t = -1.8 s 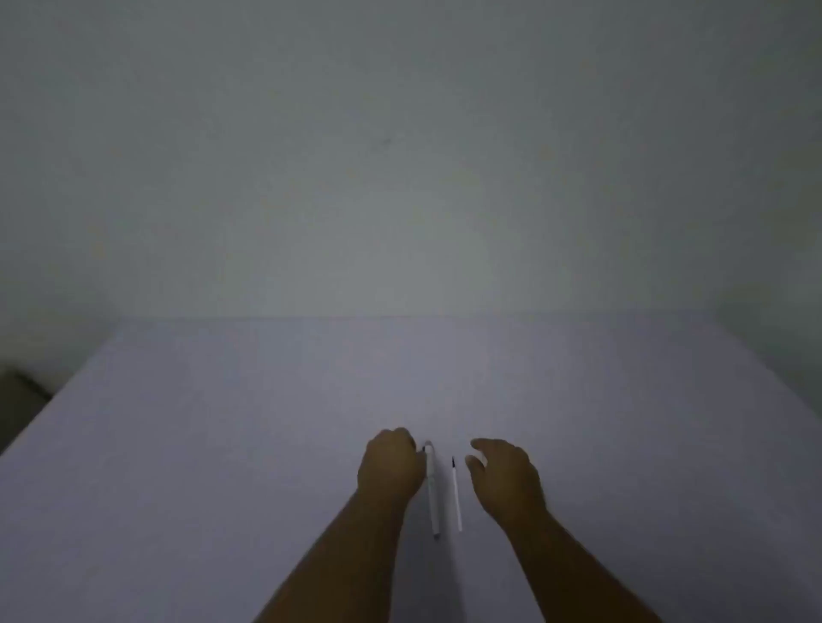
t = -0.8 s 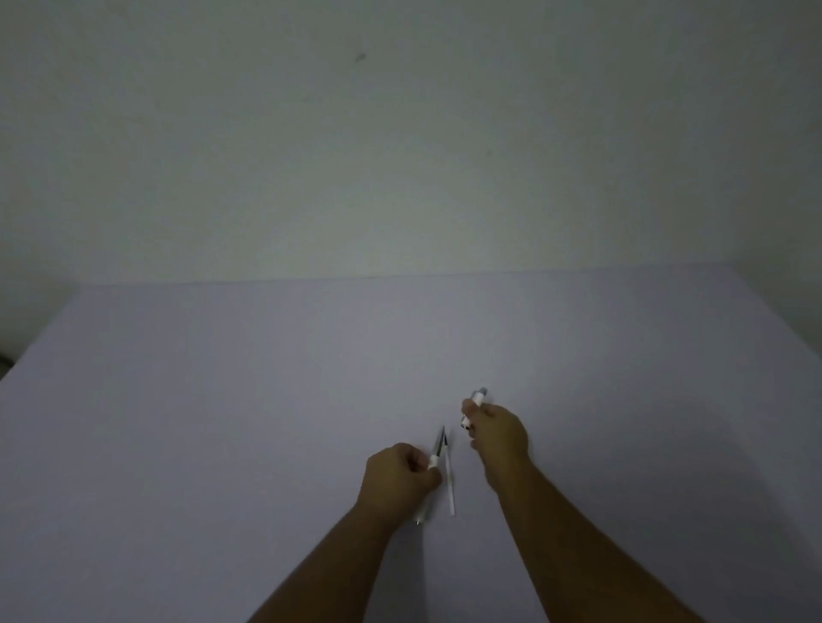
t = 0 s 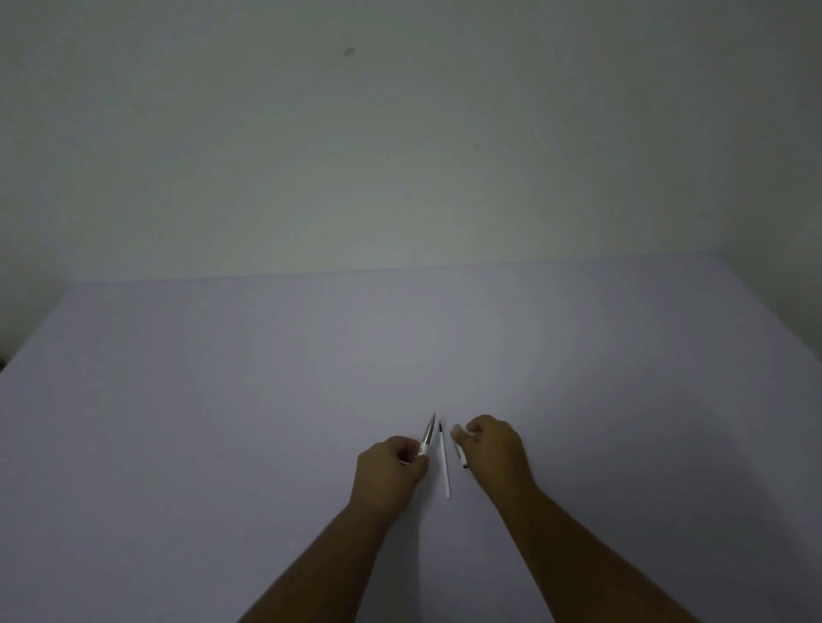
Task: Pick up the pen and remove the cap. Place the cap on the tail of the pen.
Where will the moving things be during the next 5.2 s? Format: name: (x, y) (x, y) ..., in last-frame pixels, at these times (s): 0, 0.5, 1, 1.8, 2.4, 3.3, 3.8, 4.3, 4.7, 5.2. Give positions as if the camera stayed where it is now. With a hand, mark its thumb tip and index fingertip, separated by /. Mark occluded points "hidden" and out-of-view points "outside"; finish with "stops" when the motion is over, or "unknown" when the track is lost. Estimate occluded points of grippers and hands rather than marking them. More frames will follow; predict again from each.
white pen barrel: (417, 468) (423, 465) (424, 459) (425, 452) (427, 450) (423, 456) (422, 454) (423, 464) (428, 461) (432, 454)
silver pen tip section: (429, 429) (439, 440) (444, 434) (442, 430) (444, 432) (445, 430) (469, 396) (473, 445) stops
clear refill with dark ink: hidden hidden hidden hidden hidden hidden (441, 443) (437, 433) (444, 429) (494, 412)
left hand: (421, 453)/(421, 449) (425, 450)/(434, 456) (424, 441)/(432, 448) (423, 437)/(429, 443) (423, 437)/(429, 445) (420, 442)/(427, 447) (420, 448)/(438, 442) (419, 463)/(436, 457) (423, 460)/(440, 452) (428, 452)/(444, 443)
right hand: (455, 426)/(466, 435) (437, 427)/(429, 431) (433, 427)/(433, 432) (433, 419)/(431, 421) (435, 417)/(434, 414) (437, 429)/(438, 409) (463, 392)/(480, 374) (476, 443)/(475, 438) (478, 440)/(478, 431) (492, 410)/(486, 416)

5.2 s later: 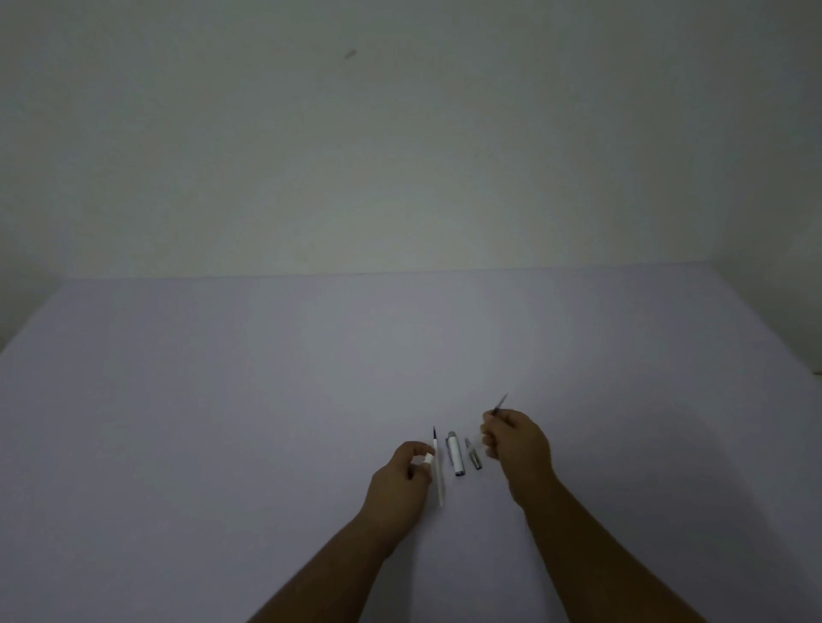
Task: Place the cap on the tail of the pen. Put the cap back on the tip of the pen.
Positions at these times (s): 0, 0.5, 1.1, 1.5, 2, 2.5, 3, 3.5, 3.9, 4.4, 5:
white pen barrel: (425, 462) (409, 461) (392, 465) (403, 471) (420, 470) (424, 466) (412, 474) (418, 473) (419, 471) (423, 464) (426, 458)
silver pen tip section: (473, 453) (473, 453) (473, 453) (473, 453) (473, 453) (473, 453) (470, 445) (458, 412) (451, 427) (440, 438) (442, 439)
white pen refill: (438, 466) (438, 466) (427, 457) (435, 430) (440, 442) (439, 444) (427, 452) (435, 450) (434, 450) hidden hidden
clear refill with dark ink: (489, 424) (486, 461) (483, 448) (483, 448) (483, 448) (483, 448) (483, 448) hidden hidden hidden hidden
left hand: (422, 461)/(438, 452) (407, 460)/(412, 452) (395, 458)/(399, 458) (408, 467)/(415, 467) (426, 465)/(433, 465) (431, 461)/(437, 454) (421, 472)/(431, 461) (425, 465)/(435, 456) (424, 468)/(428, 459) (425, 457)/(433, 461) (429, 451)/(432, 457)
right hand: (487, 418)/(481, 425) (486, 450)/(496, 444) (437, 461)/(437, 458) (435, 429)/(434, 440) (439, 442)/(435, 454) (463, 416)/(461, 427) (477, 446)/(483, 451) (452, 419)/(453, 414) (443, 435)/(442, 423) (424, 438)/(437, 446) (436, 420)/(436, 434)

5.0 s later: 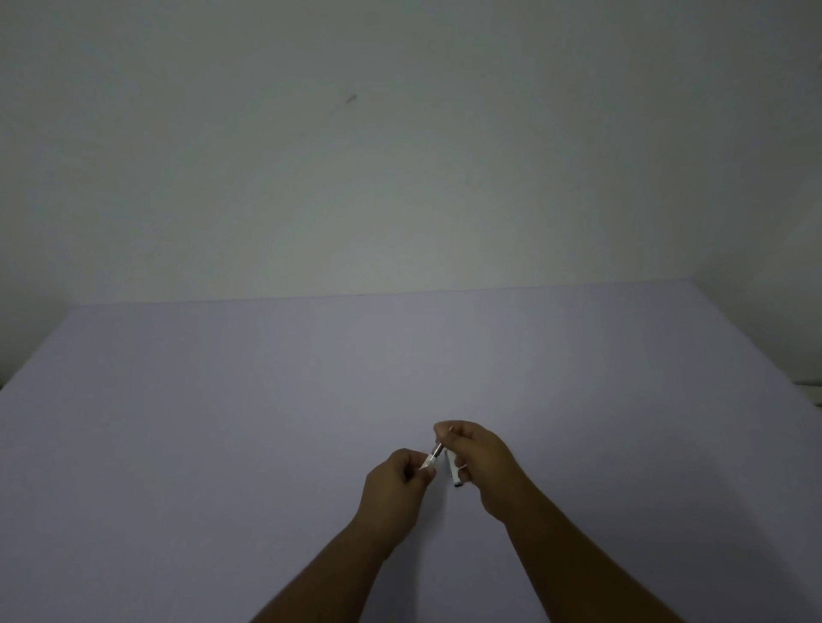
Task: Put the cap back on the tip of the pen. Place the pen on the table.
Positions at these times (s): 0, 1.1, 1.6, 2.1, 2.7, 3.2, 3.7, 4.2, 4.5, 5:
white pen barrel: (425, 466) (429, 474) (424, 466) (428, 467) (429, 466) (409, 479) (410, 501) (422, 503) stops
white pen cap with clip: (455, 469) (455, 469) (455, 469) (455, 469) (455, 469) (454, 466) (451, 424) (450, 422) (447, 431) (442, 446)
silver pen tip section: (441, 447) (444, 457) (442, 447) (444, 450) (448, 448) (420, 451) (423, 454) (437, 456) (439, 459) hidden
left hand: (428, 460)/(431, 465) (431, 469)/(435, 475) (428, 461)/(430, 464) (429, 461)/(433, 465) (429, 460)/(433, 463) (416, 471)/(415, 474) (423, 481)/(421, 483) (435, 484)/(433, 483) (438, 480)/(437, 483) (440, 480)/(440, 486)
right hand: (434, 429)/(435, 443) (430, 438)/(445, 458) (431, 438)/(433, 451) (431, 433)/(438, 455) (430, 436)/(441, 458) (457, 443)/(465, 456) (446, 422)/(443, 434) (444, 418)/(443, 425) (439, 428)/(441, 436) (432, 446)/(433, 454)

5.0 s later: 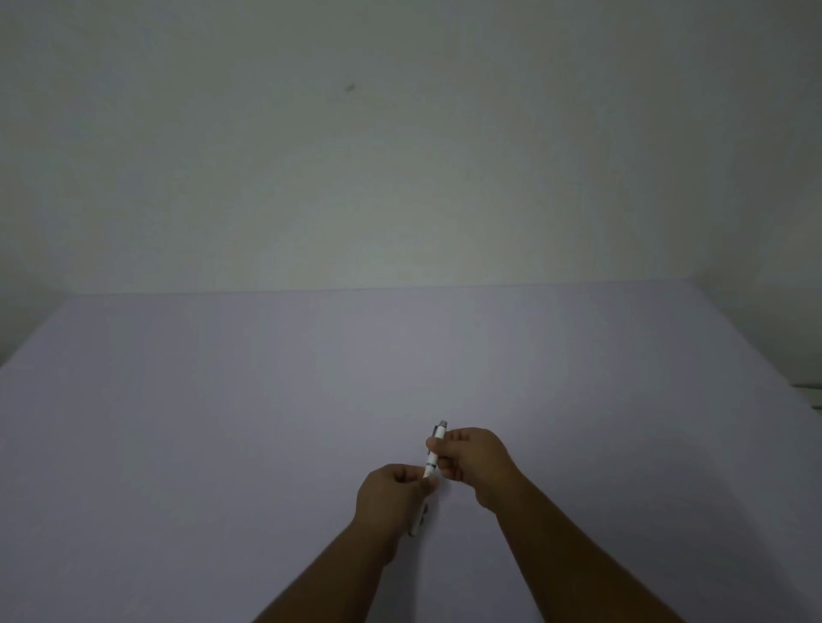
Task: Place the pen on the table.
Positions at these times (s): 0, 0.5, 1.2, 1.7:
clear refill with dark ink: hidden (482, 466) (461, 479) (459, 480)
right hand: (426, 443)/(428, 450) (489, 465)/(493, 468) (460, 481)/(461, 483) (457, 479)/(462, 484)

